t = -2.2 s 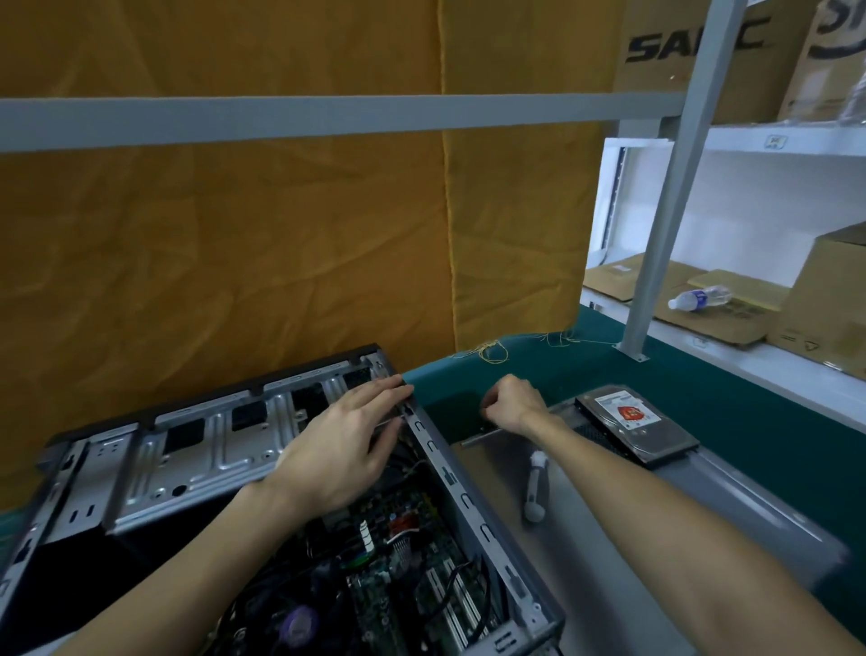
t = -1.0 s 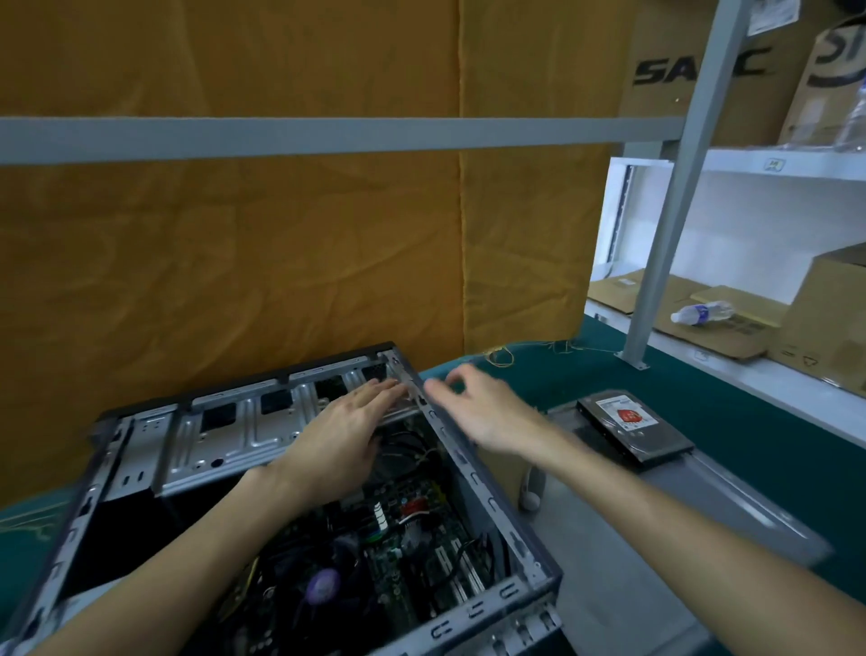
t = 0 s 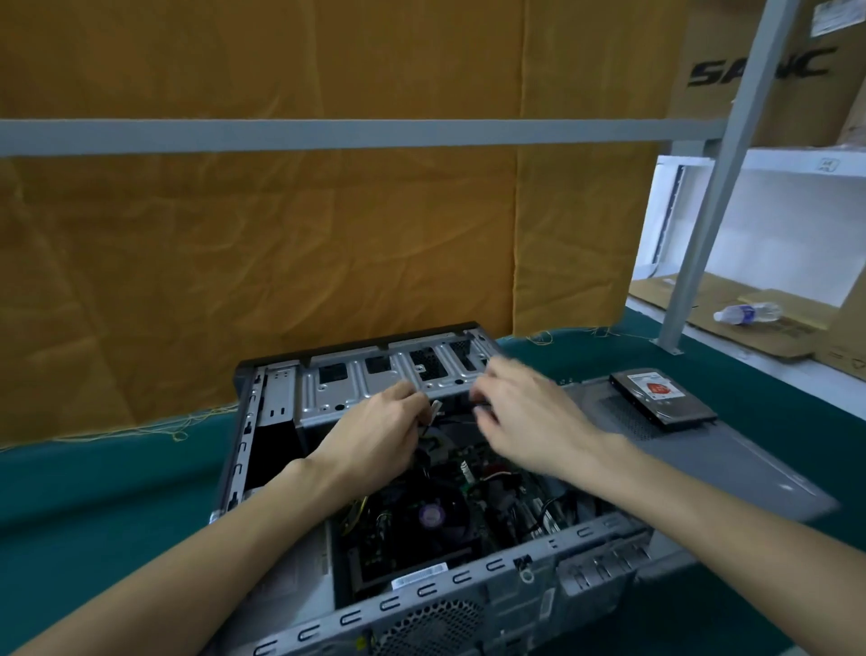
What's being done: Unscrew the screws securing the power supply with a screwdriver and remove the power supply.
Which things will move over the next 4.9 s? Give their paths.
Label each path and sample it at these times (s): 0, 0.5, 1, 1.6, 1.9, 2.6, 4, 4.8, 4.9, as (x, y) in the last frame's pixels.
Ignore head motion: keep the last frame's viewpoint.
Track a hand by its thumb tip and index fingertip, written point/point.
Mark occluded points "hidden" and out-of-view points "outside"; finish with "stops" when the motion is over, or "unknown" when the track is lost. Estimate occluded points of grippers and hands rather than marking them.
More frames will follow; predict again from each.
black SATA cable bundle: (436, 413) (425, 429) (439, 415) (440, 344) (418, 351) (389, 390) (402, 399) stops
left hand: (413, 416)/(427, 420) (389, 427)/(413, 434) (401, 417)/(423, 408) (448, 345)/(434, 367) (419, 326)/(425, 358) (382, 365)/(356, 380) (377, 351)/(362, 376) (382, 354)/(366, 382) (381, 353)/(368, 380)
right hand: (473, 409)/(479, 406) (431, 455)/(437, 460) (495, 424)/(491, 430) (449, 330)/(416, 316) (428, 315)/(426, 303) (442, 441)/(451, 437) (432, 451)/(437, 448) (423, 452)/(427, 443) (431, 452)/(437, 448)

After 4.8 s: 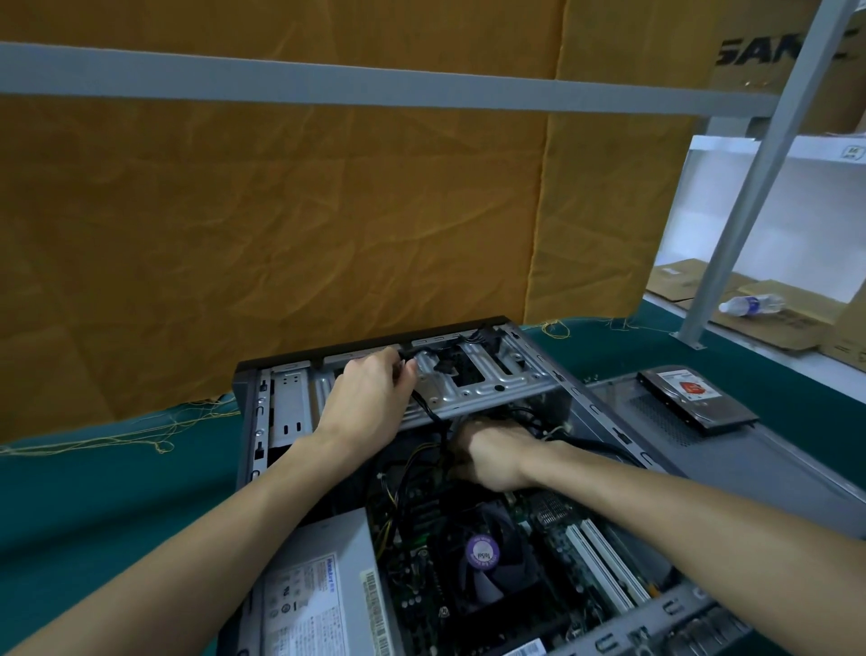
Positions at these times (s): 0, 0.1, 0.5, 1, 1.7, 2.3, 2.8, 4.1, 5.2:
black SATA cable bundle: (422, 403) (423, 404) (426, 405) (424, 404) (424, 402) (424, 402) (424, 403) (485, 290) (479, 281)
left hand: (412, 356)/(395, 390) (412, 356)/(398, 388) (410, 355)/(395, 389) (411, 354)/(395, 388) (410, 354)/(396, 387) (409, 354)/(394, 387) (409, 352)/(393, 386) (476, 260)/(468, 304) (514, 261)/(468, 256)
right hand: (454, 466)/(456, 454) (463, 466)/(468, 460) (472, 462)/(471, 463) (457, 465)/(460, 456) (468, 458)/(467, 454) (471, 458)/(470, 457) (473, 462)/(473, 459) (485, 292)/(484, 332) (520, 326)/(507, 321)

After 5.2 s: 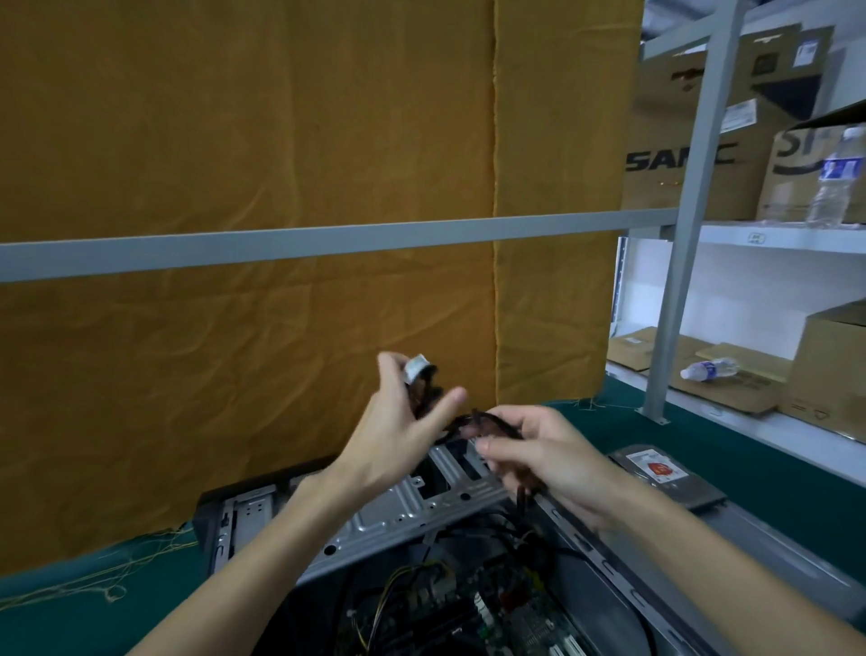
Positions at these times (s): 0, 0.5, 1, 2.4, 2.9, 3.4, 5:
black SATA cable bundle: (430, 402) (447, 438) (419, 396) (440, 464) (469, 492) (634, 427) (642, 461)
left hand: (459, 384)/(420, 378) (471, 392)/(473, 431) (429, 362)/(416, 379) (457, 422)/(426, 475) (473, 464)/(470, 497) (509, 448)/(507, 432) (506, 449)/(506, 432)
right hand: (472, 442)/(459, 438) (490, 419)/(471, 400) (433, 482)/(434, 449) (443, 481)/(457, 482) (507, 506)/(498, 498) (640, 438)/(648, 458) (650, 472)/(660, 443)

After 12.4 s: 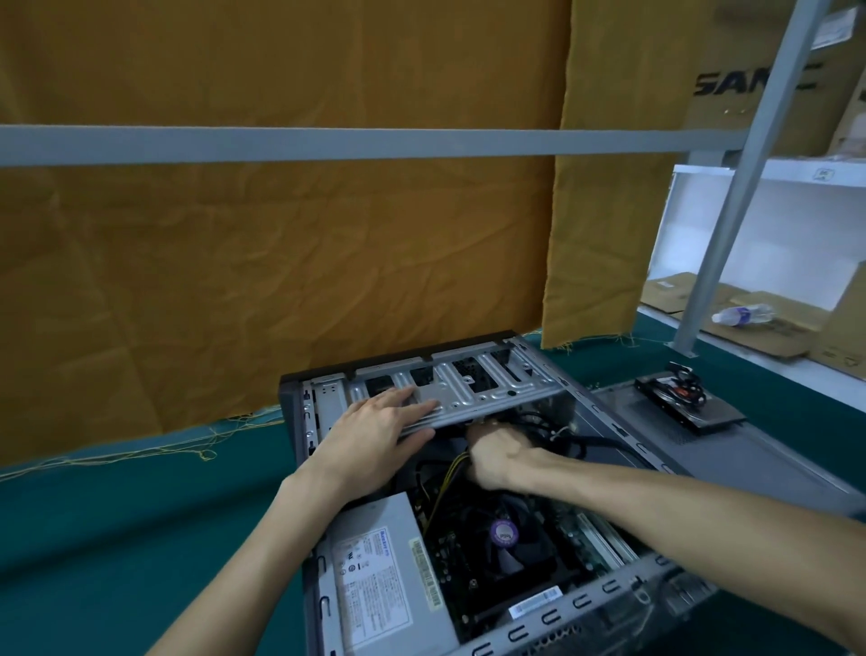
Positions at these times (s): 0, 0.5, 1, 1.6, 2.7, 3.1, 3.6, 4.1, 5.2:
yellow and black power cable with white connector: hidden hidden (449, 464) (434, 392) (392, 391) stops
left hand: (433, 424)/(438, 393) (433, 423)/(438, 392) (434, 425)/(439, 394) (432, 395)/(412, 417) (394, 388)/(385, 407) (397, 389)/(385, 414) (398, 390)/(390, 413) stops

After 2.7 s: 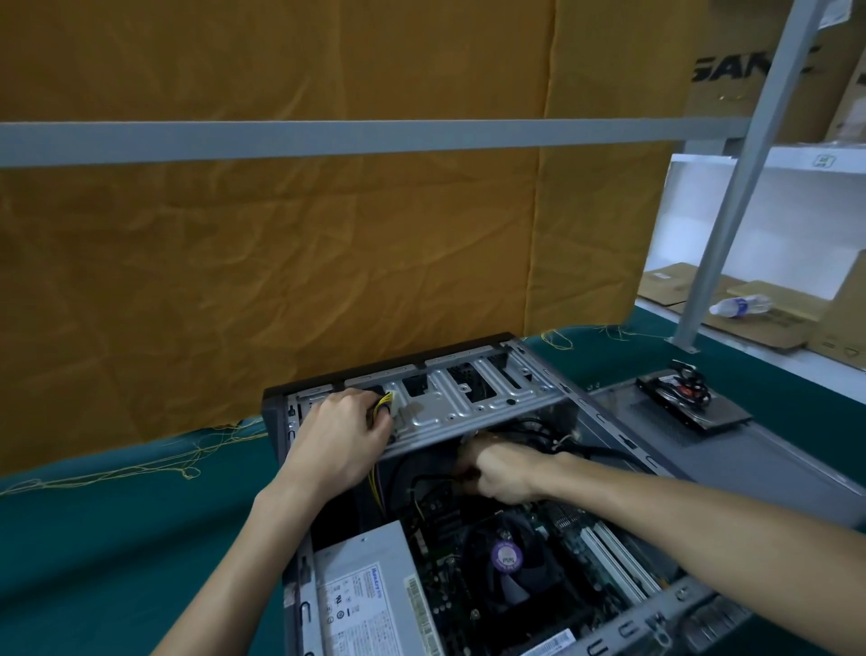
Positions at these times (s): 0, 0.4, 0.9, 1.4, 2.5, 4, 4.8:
yellow and black power cable with white connector: (383, 404) (385, 405) (386, 407) (384, 407) (387, 408) (400, 408) (340, 461)
black sleeved power cable: (428, 479) (428, 478) (431, 481) (428, 479) (432, 482) (421, 477) (361, 527)
left hand: (385, 401)/(376, 422) (388, 404)/(376, 430) (388, 404)/(381, 429) (389, 405)/(382, 427) (390, 405)/(385, 424) (393, 408)/(393, 416) (340, 517)/(333, 468)
right hand: (467, 482)/(449, 468) (469, 479)/(457, 473) (479, 479)/(474, 478) (473, 479)/(469, 474) (486, 478)/(475, 478) (456, 474)/(457, 462) (342, 525)/(381, 558)

